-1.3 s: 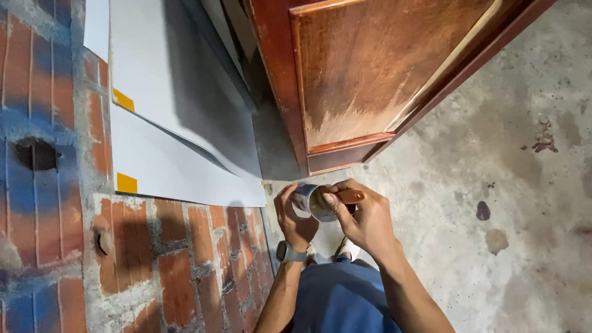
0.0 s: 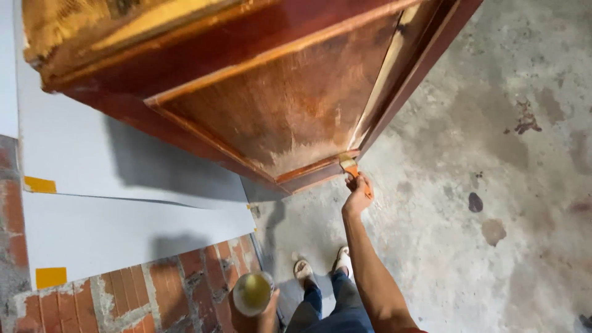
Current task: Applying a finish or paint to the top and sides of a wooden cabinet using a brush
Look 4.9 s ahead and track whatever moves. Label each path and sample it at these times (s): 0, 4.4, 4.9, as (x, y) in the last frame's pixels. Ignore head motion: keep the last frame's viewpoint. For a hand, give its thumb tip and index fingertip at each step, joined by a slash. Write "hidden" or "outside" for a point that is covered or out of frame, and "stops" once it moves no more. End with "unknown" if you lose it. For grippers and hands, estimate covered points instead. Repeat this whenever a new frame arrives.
paintbrush with orange handle: (354, 173) (356, 167) (348, 155)
right hand: (361, 177)/(360, 174) (357, 161)/(355, 163) (355, 163)/(353, 162)

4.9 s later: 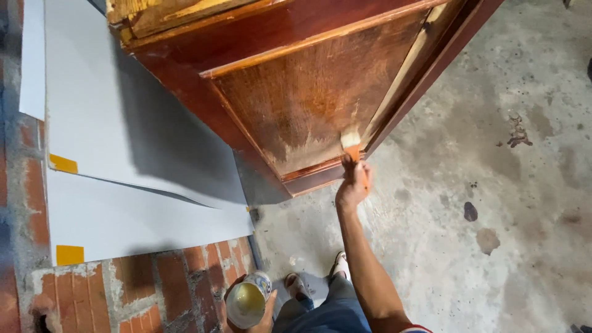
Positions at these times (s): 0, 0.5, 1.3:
paintbrush with orange handle: (355, 155) (355, 155) (296, 271)
right hand: (362, 164)/(360, 163) (354, 153)/(351, 155) (285, 269)/(288, 269)

